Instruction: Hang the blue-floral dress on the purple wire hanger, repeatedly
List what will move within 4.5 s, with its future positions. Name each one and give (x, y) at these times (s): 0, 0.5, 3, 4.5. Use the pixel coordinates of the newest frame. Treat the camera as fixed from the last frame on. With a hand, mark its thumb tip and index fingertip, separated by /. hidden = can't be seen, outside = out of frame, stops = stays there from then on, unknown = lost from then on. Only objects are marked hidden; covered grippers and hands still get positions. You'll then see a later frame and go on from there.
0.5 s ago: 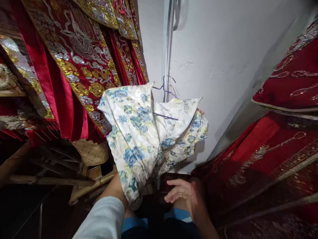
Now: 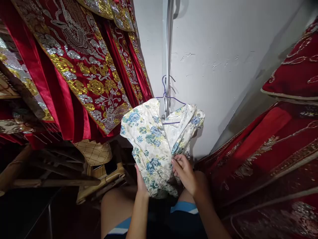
blue-floral white dress: (158, 146) (161, 132) (166, 130) (166, 130)
black smartphone: (111, 166) (111, 166) (156, 174) (158, 174)
right hand: (172, 159)/(174, 162) (169, 157)/(178, 164) (162, 169)/(157, 172) (165, 171)/(160, 172)

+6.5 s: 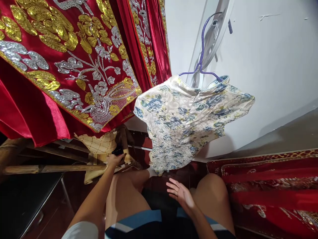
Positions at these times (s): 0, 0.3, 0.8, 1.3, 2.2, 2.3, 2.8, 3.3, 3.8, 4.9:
blue-floral white dress: (184, 123) (184, 123) (184, 123) (182, 131) (182, 138) (183, 137) (180, 129) (191, 138) (182, 185) (192, 176)
left hand: (124, 154)/(117, 154) (123, 152)/(114, 154) (151, 171)/(148, 161) (185, 103)/(198, 87) (208, 92)/(212, 95) (208, 94)/(213, 97) (132, 71)/(134, 69) (153, 132)/(151, 134) (169, 175)/(166, 168) unknown
right hand: (177, 181)/(170, 179) (176, 182)/(169, 181) (181, 147)/(178, 147) (190, 100)/(188, 112) (210, 95)/(204, 109) (216, 92)/(205, 108) (189, 145)/(200, 153) (191, 167)/(195, 179) (192, 192)/(195, 202) (232, 144)/(244, 146)

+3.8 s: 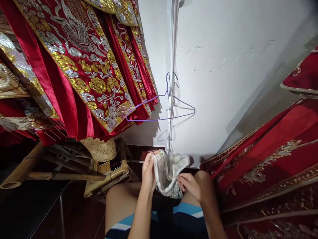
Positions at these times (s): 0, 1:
blue-floral white dress: (169, 173) (176, 165)
right hand: (175, 174)/(180, 185) (188, 132)/(195, 133)

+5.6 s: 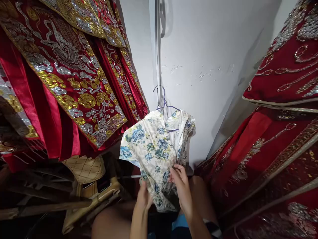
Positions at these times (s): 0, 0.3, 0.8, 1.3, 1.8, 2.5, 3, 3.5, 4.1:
blue-floral white dress: (159, 153) (159, 152) (154, 154) (160, 149) (163, 148) (163, 156) (152, 149) (168, 159) (145, 194)
right hand: (170, 168)/(172, 168) (168, 168)/(170, 173) (163, 174)/(164, 183) (163, 177)/(160, 183) (173, 134)/(171, 139) (171, 122)/(167, 127) (168, 156)/(167, 162) (178, 174)/(177, 182) (160, 195)/(159, 184)

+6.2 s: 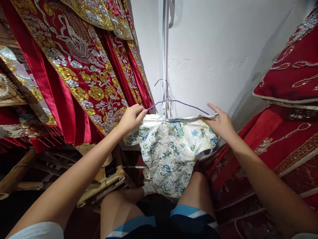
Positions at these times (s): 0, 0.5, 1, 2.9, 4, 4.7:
blue-floral white dress: (170, 149) (176, 145) (170, 146) (170, 154) (164, 149) (167, 142)
left hand: (148, 111)/(144, 117) (146, 114)/(143, 121) (146, 106)/(145, 106) (150, 172)/(163, 168) (162, 181)/(164, 172) (167, 178)/(166, 172)

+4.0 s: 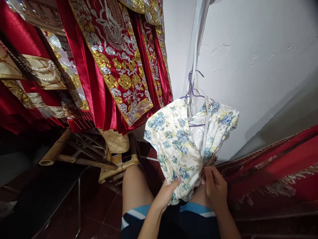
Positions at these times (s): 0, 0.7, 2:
blue-floral white dress: (185, 146) (188, 139) (190, 136)
left hand: (182, 178)/(182, 169) (185, 176)/(185, 169) (193, 180)/(193, 178)
right hand: (206, 170)/(203, 180) (189, 176)/(189, 187) (202, 115)/(202, 116)

